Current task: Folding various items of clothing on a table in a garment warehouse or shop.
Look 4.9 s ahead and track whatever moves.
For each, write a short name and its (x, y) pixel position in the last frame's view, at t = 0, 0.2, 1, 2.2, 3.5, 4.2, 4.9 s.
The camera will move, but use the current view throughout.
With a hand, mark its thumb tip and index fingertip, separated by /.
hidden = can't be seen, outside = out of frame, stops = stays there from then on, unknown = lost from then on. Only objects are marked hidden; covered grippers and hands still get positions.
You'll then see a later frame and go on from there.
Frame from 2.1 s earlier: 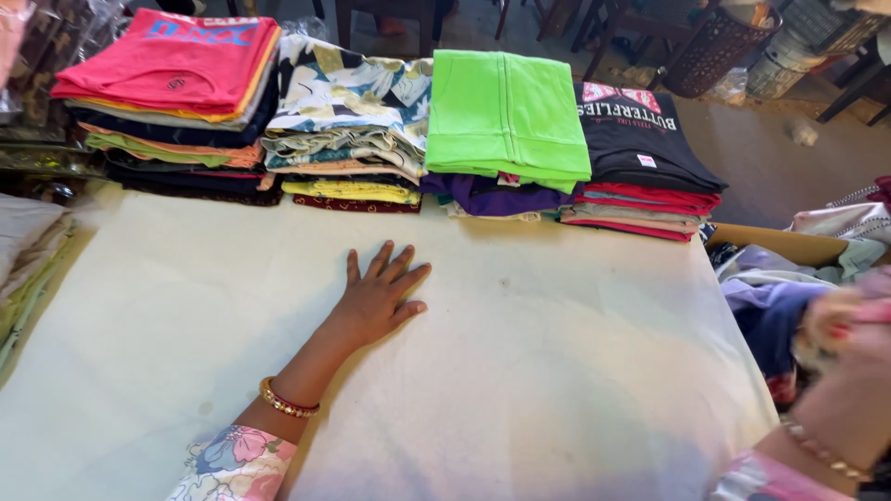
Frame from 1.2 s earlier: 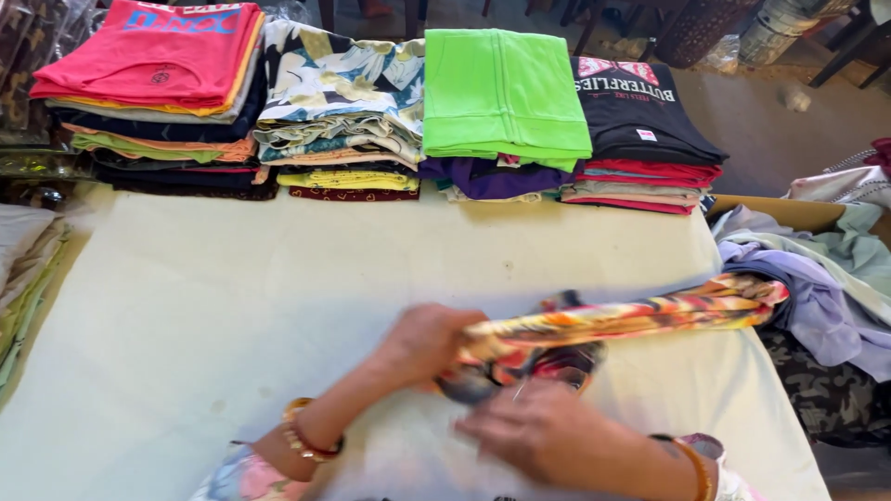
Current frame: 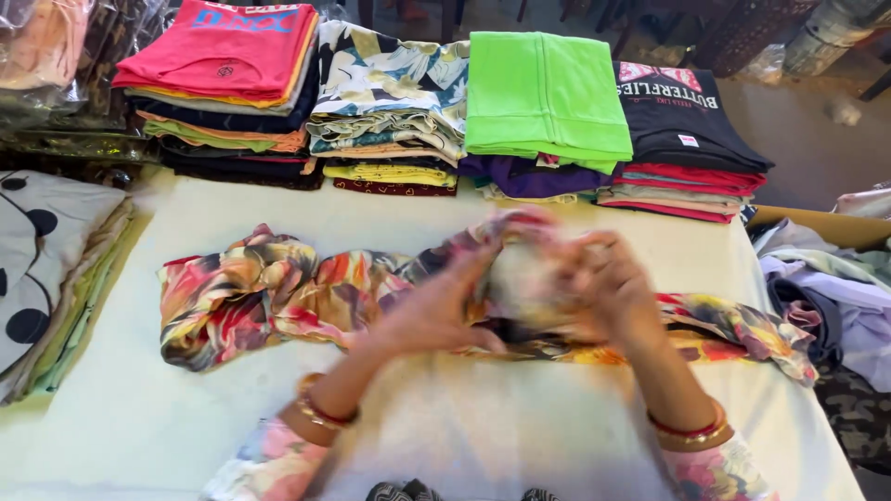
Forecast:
multicolored floral garment with black trim: (466, 292) (447, 286) (409, 268) (506, 190) (486, 287) (434, 306) (422, 322)
left hand: (503, 343)/(496, 244) (394, 233)/(399, 214) (301, 234)/(289, 193) unknown
right hand: (576, 279)/(584, 247) (548, 305)/(539, 252) (489, 332)/(481, 295) (405, 281)/(404, 236) (537, 452)/(521, 435) (598, 381)/(590, 378) (622, 269)/(626, 241)

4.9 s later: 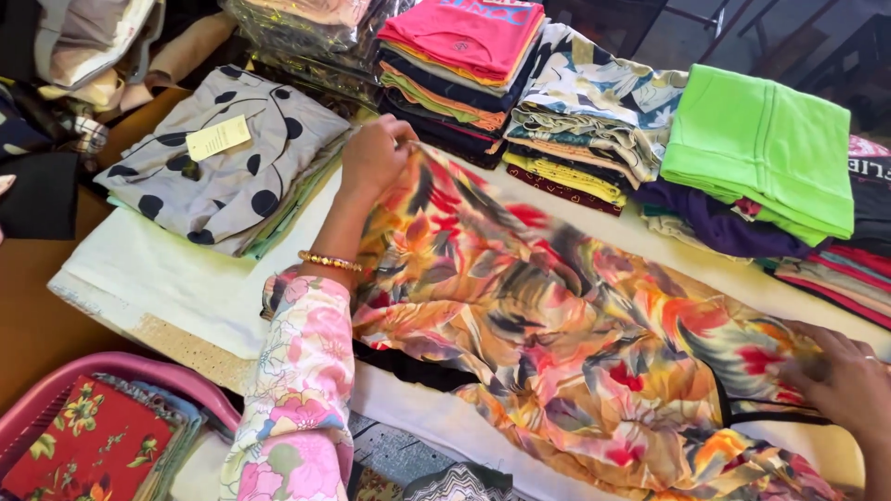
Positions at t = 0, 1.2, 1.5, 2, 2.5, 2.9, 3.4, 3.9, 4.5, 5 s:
multicolored floral garment with black trim: (543, 327) (545, 311) (540, 306) (540, 305) (538, 316) (550, 318) (566, 304) (589, 315) (583, 321) (592, 328)
left hand: (413, 146)/(413, 147) (375, 131)/(377, 135) (375, 123)/(374, 127) (389, 138)/(384, 130) (394, 173)/(392, 137) (365, 379)/(396, 330) (384, 268)/(397, 250) (369, 277)/(372, 273) (439, 338)/(459, 295) (389, 341)/(418, 330)
right hand: (778, 359)/(794, 331) (723, 317)/(727, 300) (763, 278)/(768, 262) (699, 349)/(711, 325) (742, 382)/(751, 350) outside/(701, 464) (801, 444)/(801, 416) outside/(859, 457) outside outside

